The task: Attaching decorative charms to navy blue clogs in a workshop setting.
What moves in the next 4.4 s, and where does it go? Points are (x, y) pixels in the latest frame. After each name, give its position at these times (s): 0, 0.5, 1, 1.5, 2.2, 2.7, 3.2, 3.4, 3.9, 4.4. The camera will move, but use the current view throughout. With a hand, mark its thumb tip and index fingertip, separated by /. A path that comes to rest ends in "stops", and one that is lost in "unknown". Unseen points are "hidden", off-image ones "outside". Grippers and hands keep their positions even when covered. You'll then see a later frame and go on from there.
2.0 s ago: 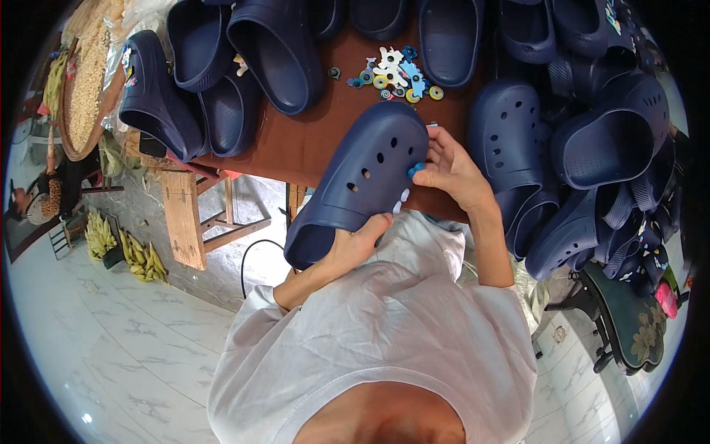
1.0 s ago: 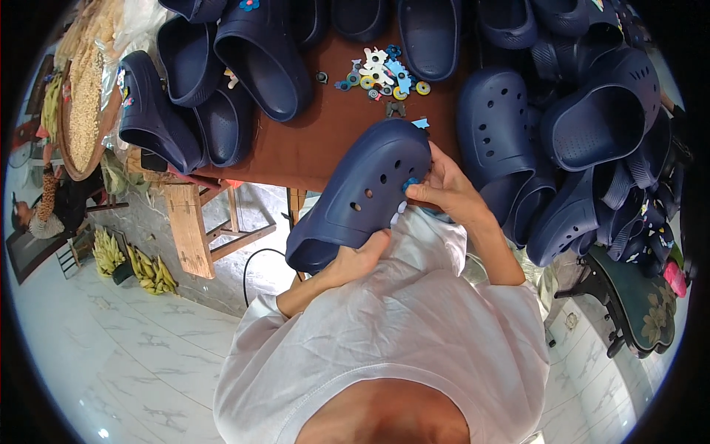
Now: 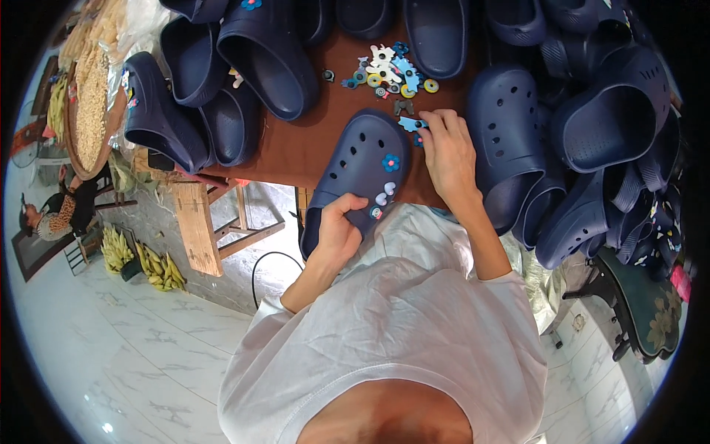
blue flower charm: (390, 163) (401, 154) (408, 153) (421, 166) (414, 183) (411, 175) (395, 163) (397, 159) (403, 151) (411, 151)
ALICE banner charm: (413, 124) (418, 117) (378, 127) (392, 135) (404, 152) (392, 142) (370, 136) (366, 135) (368, 131) (376, 132)
blue flower charm: (418, 140) (418, 140) (418, 140) (418, 140) (418, 140) (418, 140) (422, 146) (421, 147) (421, 147) (404, 136)
left hand: (361, 199)/(367, 181) (371, 184)/(380, 166) (384, 179)/(392, 163) (395, 197)/(399, 170) (385, 211)/(391, 175) (370, 194)/(377, 175) (357, 183)/(362, 161) (359, 179)/(366, 161) (363, 166)/(375, 153) (375, 167)/(385, 153)
right hand: (427, 132)/(426, 118) (426, 126)/(433, 119) (405, 138)/(407, 128) (416, 141)/(417, 128) (419, 160)/(401, 117) (436, 124)/(429, 100) (430, 151)/(426, 132) (429, 155)/(426, 138) (430, 146)/(435, 136) (413, 132)/(414, 118)

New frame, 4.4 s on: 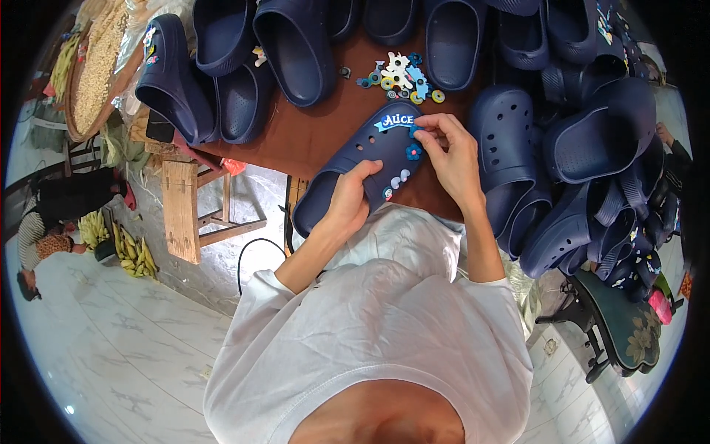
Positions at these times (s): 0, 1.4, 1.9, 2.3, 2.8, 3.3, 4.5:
ALICE banner charm: (396, 120) (396, 121) (396, 125) (401, 133) (413, 135) (405, 119) (385, 138)
blue flower charm: (415, 132) (388, 143) (380, 146) hidden hidden hidden (357, 163)
left hand: (379, 162)/(388, 152) (364, 151)/(381, 147) (375, 152)/(385, 148) (373, 155)/(373, 149) (383, 156)/(384, 149) (386, 137)/(392, 132) (336, 176)/(352, 165)
right hand: (418, 135)/(420, 123) (397, 142)/(396, 130) (389, 147)/(390, 138) (388, 163)/(379, 145) (395, 165)/(389, 150) (399, 147)/(392, 133) (364, 172)/(364, 154)

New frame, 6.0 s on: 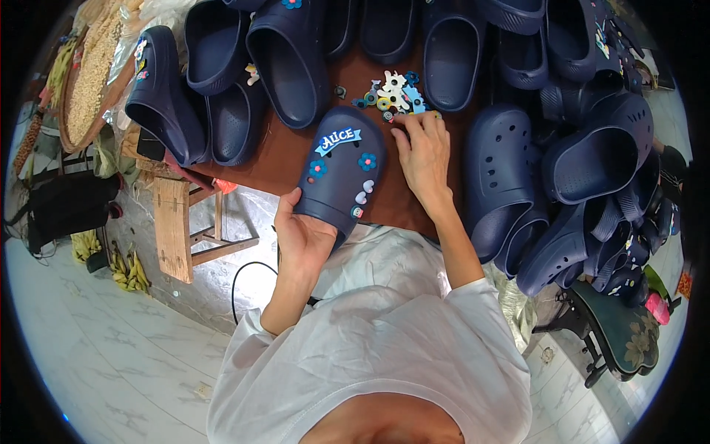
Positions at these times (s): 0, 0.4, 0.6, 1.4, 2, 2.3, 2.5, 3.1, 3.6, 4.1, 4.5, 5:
navy clog with ALICE decoration: (341, 178) (351, 172) (356, 172) (360, 175) (363, 172) (361, 172) (363, 174) (363, 176) (365, 177) (366, 178) (365, 168) (386, 149)
blue flower charm: (367, 162) (387, 161) (398, 154) (415, 157) (419, 168) (418, 175) (419, 173) (421, 168) (420, 167) (413, 163) (408, 160) (416, 141)
ALICE banner charm: (338, 139) (360, 136) (373, 130) (410, 139) (411, 145) (408, 150) (404, 148) (410, 146) (409, 145) (407, 149) (388, 131) (384, 110)
blue flower charm: (318, 169) (338, 165) (352, 159) (388, 167) (380, 168) (373, 168) (371, 166) (380, 169) (379, 169) (375, 170) (360, 155) (356, 140)
swirl lollipop charm: (388, 115) (406, 129) (417, 137) (378, 181) (374, 183) (364, 181) (362, 180) (371, 183) (368, 183) (361, 176) (355, 171) (350, 160)
left hand: (295, 188)/(317, 172) (315, 184)/(337, 171) (328, 180)/(347, 167) (375, 191)/(374, 173) (367, 181)/(365, 167) (358, 176)/(363, 170) (349, 177)/(359, 172) (345, 184)/(367, 171) (345, 184)/(365, 173) (365, 177)/(365, 167) (348, 161)/(359, 159) (342, 140)/(364, 132)
right hand: (399, 133)/(402, 119) (402, 127)/(406, 118) (418, 142)/(424, 134) (388, 192)/(387, 181) (392, 198)/(390, 184) (386, 202)/(384, 187) (382, 201)/(383, 185) (378, 194)/(386, 185) (376, 194)/(381, 185) (382, 185)/(384, 165) (418, 172)/(417, 158) (396, 214)/(419, 174)

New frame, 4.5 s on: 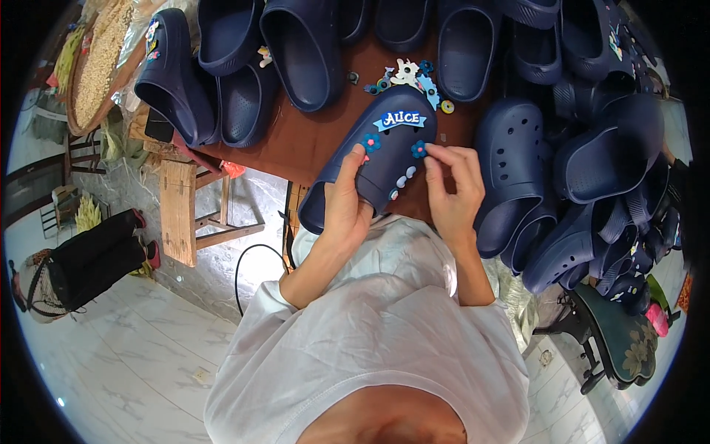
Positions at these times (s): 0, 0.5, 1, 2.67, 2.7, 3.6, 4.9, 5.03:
navy clog with ALICE decoration: (375, 155) (395, 136) (450, 98) (530, 2) stops
navy blue clog: (608, 150) (608, 150) (608, 150) (608, 150) (608, 150) (587, 153) (378, 180) (378, 180)
blue flower charm: (418, 149) (427, 130) (494, 91) hidden hidden hidden hidden hidden
ALICE banner charm: (399, 119) (396, 97) (455, 37) hidden hidden hidden hidden hidden
blue flower charm: (371, 142) (367, 126) (417, 76) hidden hidden hidden hidden hidden
swirl lollipop charm: (365, 158) (359, 145) (401, 100) hidden hidden hidden hidden hidden
left hand: (358, 147)/(369, 146) (353, 125)/(376, 119) (399, 75)/(434, 75) (402, 175)/(407, 169) (402, 175)/(406, 169) (375, 159)/(380, 153) (349, 78)/(361, 66) (349, 80)/(363, 68)
right hand: (428, 161)/(428, 147) (404, 203)/(429, 164) (386, 214)/(411, 182) (609, 112)/(626, 92) (607, 128)/(635, 112) (577, 207)/(616, 184) (436, 180)/(450, 153) (433, 173)/(448, 145)

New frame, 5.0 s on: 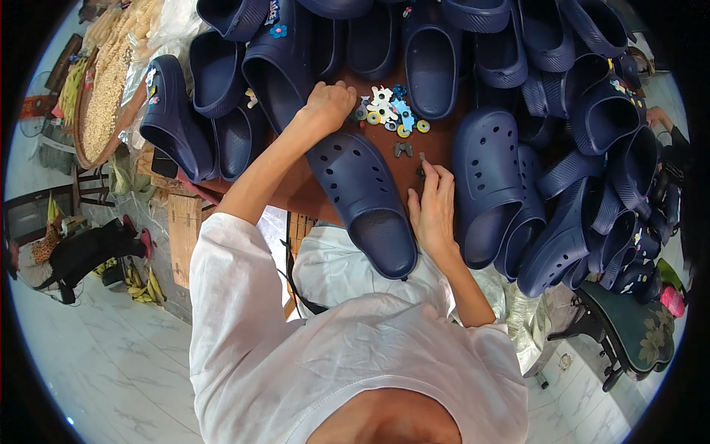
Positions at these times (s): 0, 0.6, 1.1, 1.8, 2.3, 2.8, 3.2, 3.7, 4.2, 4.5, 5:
navy blue clog: (362, 200) (362, 200) (369, 202) (357, 199) (350, 193) (349, 194) (349, 192) (329, 200) (326, 214) (325, 217) (329, 223)
white cartoon dog charm: hidden hidden (400, 122) (400, 122) (398, 148) (360, 148) (367, 141) (371, 160) (387, 179) (393, 187) (402, 202)
small dark charm: (422, 172) (408, 162) (398, 147) hidden hidden hidden hidden hidden hidden hidden hidden
left hand: (332, 110)/(344, 97) (383, 137)/(376, 115) (356, 177)/(348, 148) (344, 209)/(365, 198) (339, 232)/(358, 215) (352, 206)/(355, 187) (340, 181)/(346, 159) (354, 209)/(353, 194) (366, 234)/(364, 215) (366, 247)/(366, 233) (368, 260)/(372, 232)
right hand: (416, 190)/(426, 161) (410, 169)/(412, 151) (408, 138)/(415, 120) (406, 131)/(410, 127) (401, 156)/(401, 150) (366, 152)/(364, 140) (370, 149)/(370, 131) (373, 167)/(376, 147) (386, 180)/(396, 164) (388, 195)/(400, 156) (393, 215)/(398, 153)

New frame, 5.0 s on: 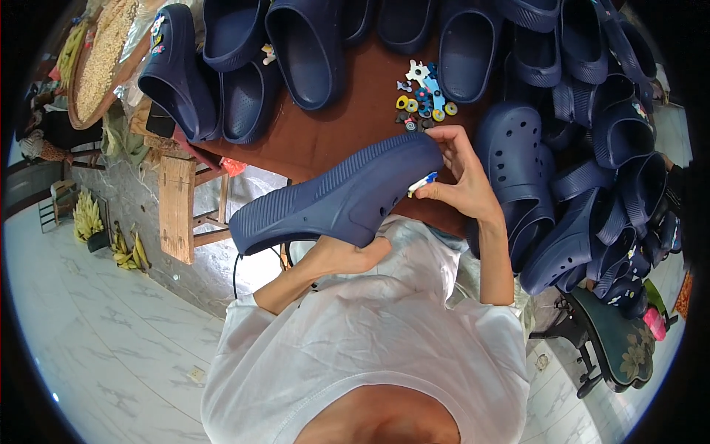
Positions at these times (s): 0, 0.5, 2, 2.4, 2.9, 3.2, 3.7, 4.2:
navy blue clog: (338, 196) (362, 212) (367, 188) (367, 186) (357, 176) (361, 177) stops
white cartoon dog charm: (423, 183) (404, 187) (391, 140) (388, 141) (352, 136) (361, 136) (363, 134) (377, 138)
small blue charm: hidden hidden (412, 170) (411, 163) (435, 141) hidden hidden hidden
swirl lollipop charm: (409, 125) (409, 125) (409, 125) (409, 125) (409, 125) (412, 123) (417, 130) (395, 141)
left hand: (380, 240)/(388, 212) (361, 228)/(374, 200) (367, 189)/(381, 167) (366, 196)/(384, 169) (339, 193)/(351, 164) (343, 193)/(355, 163) (347, 191)/(359, 162) (359, 205)/(373, 170)
right hand: (414, 196)/(425, 132) (410, 194)/(420, 158) (415, 172)/(416, 165) (414, 165)/(416, 160) (438, 147)/(445, 143) (414, 133)/(421, 131) (414, 137)/(419, 132) (395, 145)/(399, 138)

